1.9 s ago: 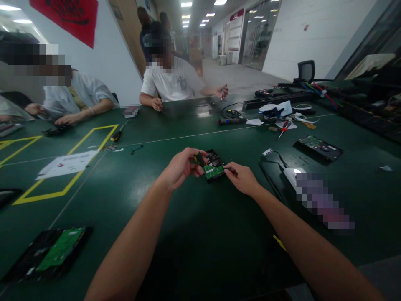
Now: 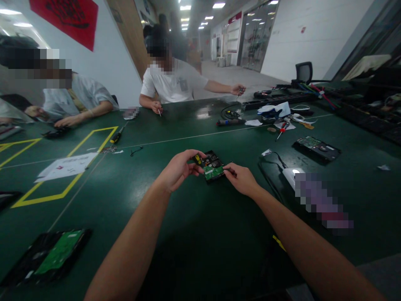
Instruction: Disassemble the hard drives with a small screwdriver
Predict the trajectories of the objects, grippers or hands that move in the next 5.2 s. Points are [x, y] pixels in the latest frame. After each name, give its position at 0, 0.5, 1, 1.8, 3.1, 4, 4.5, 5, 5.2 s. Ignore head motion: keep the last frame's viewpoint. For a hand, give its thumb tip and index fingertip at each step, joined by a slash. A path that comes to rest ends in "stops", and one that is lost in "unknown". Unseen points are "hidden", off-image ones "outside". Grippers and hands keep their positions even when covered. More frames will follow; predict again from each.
left hand: [198, 153]/[205, 156] [199, 152]/[204, 155] [201, 154]/[206, 155] [200, 152]/[205, 156] [203, 155]/[208, 159] [204, 156]/[212, 159] [206, 163]/[214, 165] [203, 157]/[210, 160] [205, 158]/[211, 157]

